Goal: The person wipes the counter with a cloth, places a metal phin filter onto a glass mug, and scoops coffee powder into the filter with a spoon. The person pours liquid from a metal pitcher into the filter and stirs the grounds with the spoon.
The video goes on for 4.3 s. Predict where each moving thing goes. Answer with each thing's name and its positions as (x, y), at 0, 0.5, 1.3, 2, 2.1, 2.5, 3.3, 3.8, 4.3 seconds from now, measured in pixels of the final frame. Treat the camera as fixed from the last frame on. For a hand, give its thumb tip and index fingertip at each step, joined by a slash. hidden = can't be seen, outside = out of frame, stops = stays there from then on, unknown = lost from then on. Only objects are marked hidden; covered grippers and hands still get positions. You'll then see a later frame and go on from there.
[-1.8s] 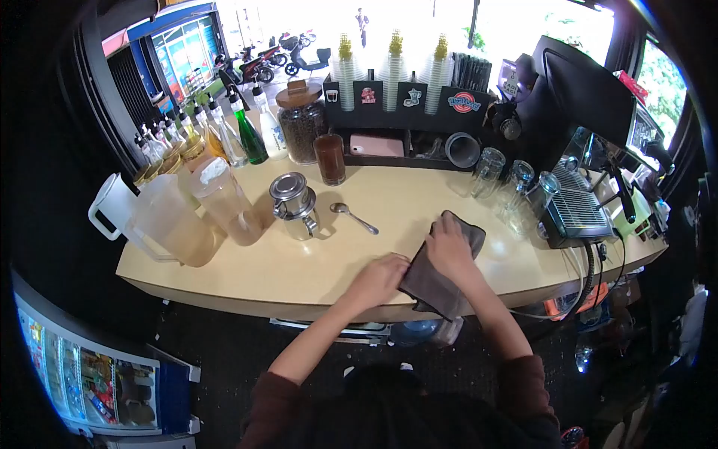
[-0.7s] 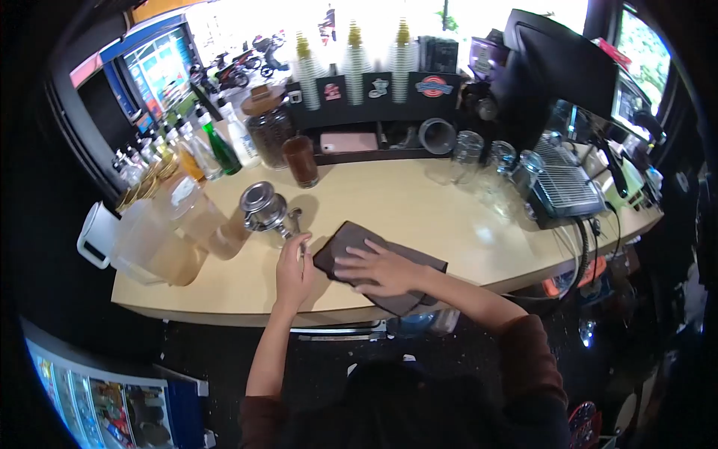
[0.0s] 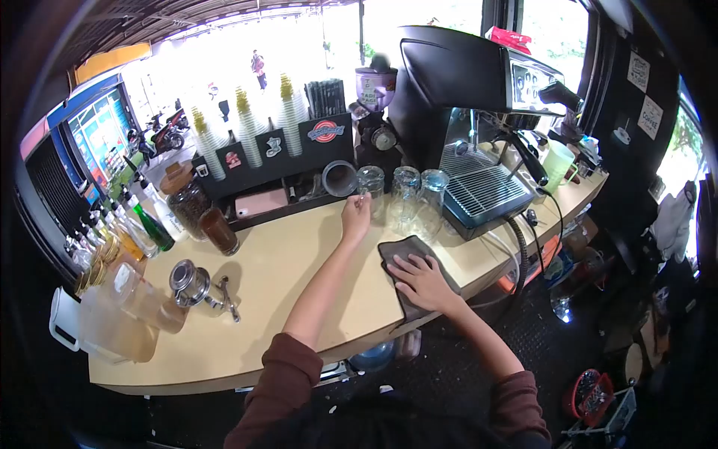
dark gray cloth: (417, 278) (354, 271) (396, 273) (410, 278) (412, 279) (406, 273) (384, 251) hidden hidden
clear glass mug: (370, 191) (322, 197) (339, 199) stops
clear glass mug: (404, 196) (404, 196) (404, 196) (407, 193) (407, 192) (384, 192) (375, 187) (377, 195) (372, 194)
left hand: (366, 195)/(363, 199) (301, 201)/(309, 208) (324, 196)/(329, 206) (404, 205)/(401, 202) (411, 202)/(409, 203) (380, 200)/(384, 206) (368, 201)/(371, 203) (376, 205)/(377, 206) (372, 201)/(372, 201)
right hand: (399, 287)/(392, 266) (323, 270)/(315, 252) (372, 275)/(372, 247) unknown

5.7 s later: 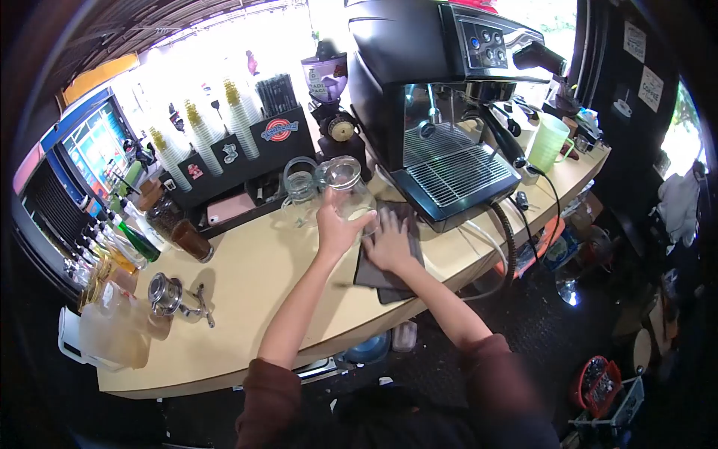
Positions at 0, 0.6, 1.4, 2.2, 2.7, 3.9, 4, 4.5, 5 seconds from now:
dark gray cloth: (389, 256) (406, 271) (395, 278) (268, 333) (273, 342) (322, 317) (320, 311) (352, 309) (320, 345)
clear glass carafe: (349, 191) (371, 185) stops
left hand: (373, 213)/(345, 184) (390, 201)/(358, 172) (275, 307)/(254, 283) (181, 380)/(168, 372) (195, 368)/(185, 358) (284, 332)/(290, 311) (285, 339)/(279, 311) (271, 325)/(285, 323) (277, 333)/(295, 304)
right hand: (369, 234)/(386, 211) (394, 292)/(387, 265) (363, 293)/(358, 265) (246, 371)/(229, 358) (252, 380)/(235, 357) (334, 325)/(338, 320) (312, 323)/(320, 318) (370, 252)/(375, 243) (298, 375)/(286, 361)

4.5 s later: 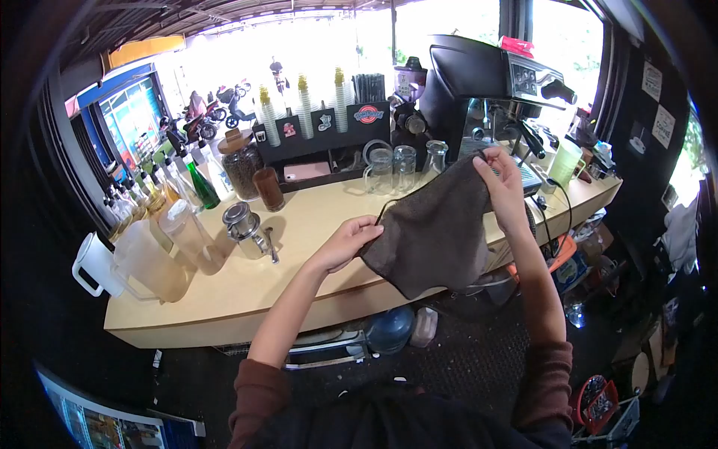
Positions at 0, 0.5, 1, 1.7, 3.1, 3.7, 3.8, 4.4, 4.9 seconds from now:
dark gray cloth: (432, 233) (406, 258) (375, 177) (377, 233) stops
left hand: (381, 227)/(388, 230) (402, 216)/(409, 206) (340, 156)/(350, 128) (346, 225)/(342, 206) (293, 386)/(296, 390) (280, 376)/(281, 380) (287, 376)/(289, 379) (334, 279)/(335, 283) (355, 201)/(357, 189)
right hand: (475, 161)/(476, 159) (420, 239)/(417, 224) (396, 157)/(390, 143) (386, 217)/(382, 203) (377, 337)/(381, 339) (372, 353)/(377, 356) (383, 355)/(388, 358) (403, 239)/(413, 250) (380, 171)/(368, 148)

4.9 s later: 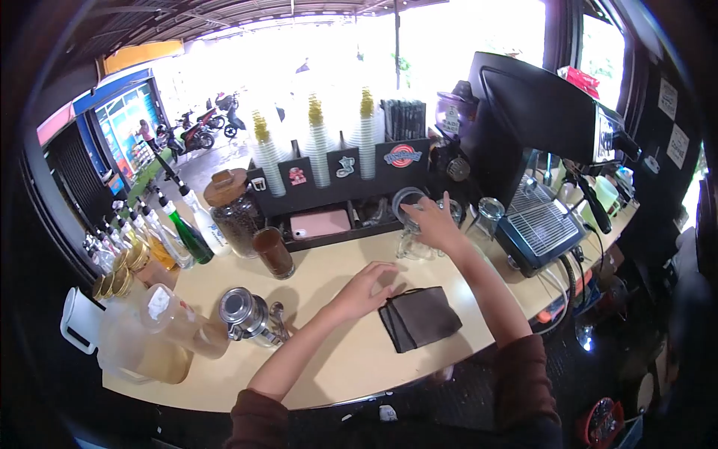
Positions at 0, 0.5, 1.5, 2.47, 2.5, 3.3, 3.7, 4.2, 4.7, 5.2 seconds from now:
clear glass mug: (418, 236) (386, 256) (328, 322) (299, 339) (299, 339) (299, 339) (312, 321) (321, 323) (331, 329) (332, 312)
crumpled white tissue: (158, 302) (158, 302) (158, 302) (158, 302) (158, 302) (180, 291) (248, 307) (324, 318) (357, 266) (355, 297)
left hand: (394, 289)/(395, 270) (360, 272)/(379, 276) (304, 318)/(308, 302) (279, 335)/(239, 315) (278, 335)/(237, 314) (282, 368)/(256, 344) (342, 324)/(298, 292) (340, 326)/(296, 310) (359, 344)/(338, 311) (349, 332)/(321, 296)
right hand: (419, 235)/(404, 205) (390, 278)/(389, 244) (320, 348)/(337, 299) (298, 329)/(305, 278) (287, 329)/(285, 282) (173, 299)/(174, 290) (307, 311)/(300, 305) (321, 328)/(316, 320) (357, 275)/(352, 267) (371, 306)/(352, 290)

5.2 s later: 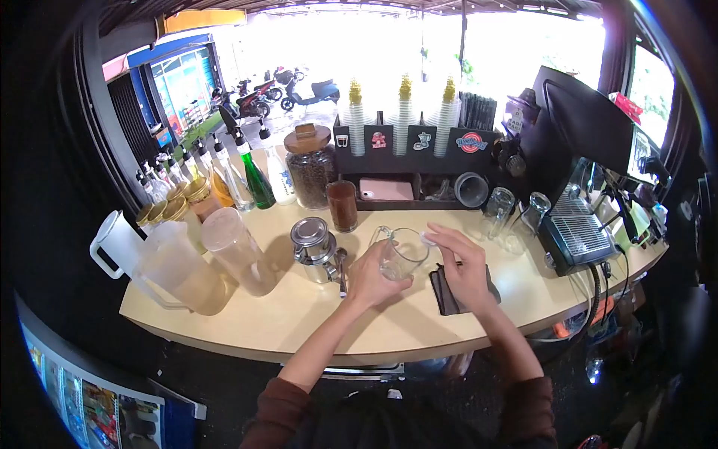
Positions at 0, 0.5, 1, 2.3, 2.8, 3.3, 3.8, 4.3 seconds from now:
clear glass mug: (402, 255) (413, 257) (409, 252) (411, 258) (390, 266) stops
crumpled white tissue: (430, 239) (434, 259) (423, 282) (419, 270) (432, 241) (409, 250) stops
left hand: (409, 280)/(390, 243) (411, 281)/(404, 237) (409, 281)/(403, 242) (410, 279)/(402, 240) (410, 282)/(376, 256) (401, 280)/(367, 265) (303, 259)/(293, 254) (297, 251)/(293, 246)
right hand: (443, 248)/(431, 230) (441, 256)/(442, 240) (439, 283)/(423, 277) (437, 274)/(433, 254) (441, 244)/(442, 236) (417, 249)/(413, 240) (405, 248)/(399, 243) (383, 286)/(395, 249)

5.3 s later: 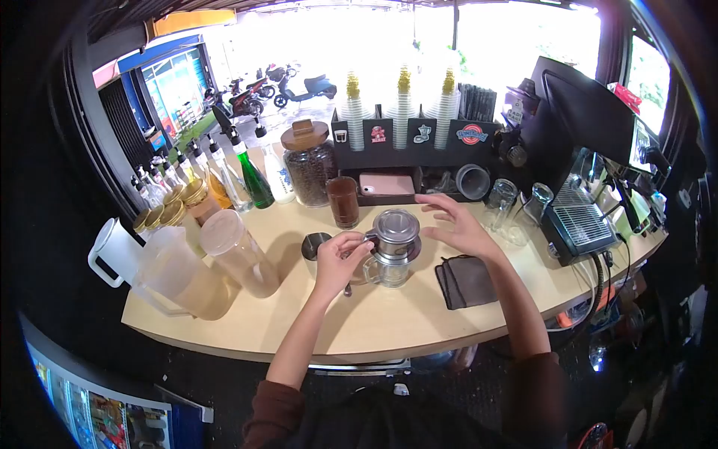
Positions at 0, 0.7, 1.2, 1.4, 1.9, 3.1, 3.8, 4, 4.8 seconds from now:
round metal filter lid: (396, 226) (403, 198) (452, 230) (452, 237) (450, 240) (418, 258) hidden hidden hidden
tall translucent plastic jar: (241, 256) (241, 256) (241, 256) (241, 256) (241, 256) (239, 252) (255, 266) (248, 269) (243, 260)
round translucent plastic lid: (221, 232) (221, 232) (221, 232) (221, 232) (221, 232) (221, 232) (221, 264) (213, 266) (233, 198)
left hand: (369, 246)/(366, 239) (370, 249)/(365, 241) (362, 251)/(352, 234) (354, 252)/(346, 236) (307, 263)/(282, 245) (264, 270)/(215, 263) (269, 290)/(234, 257) (264, 291)/(230, 258) (260, 288)/(219, 267)
right hand: (424, 237)/(418, 196) (412, 216)/(407, 188) (459, 214)/(445, 224) (452, 220)/(449, 229) (447, 230)/(453, 234) (254, 250)/(270, 234) (243, 284)/(212, 251) (240, 284)/(198, 267) (237, 223)/(234, 174)

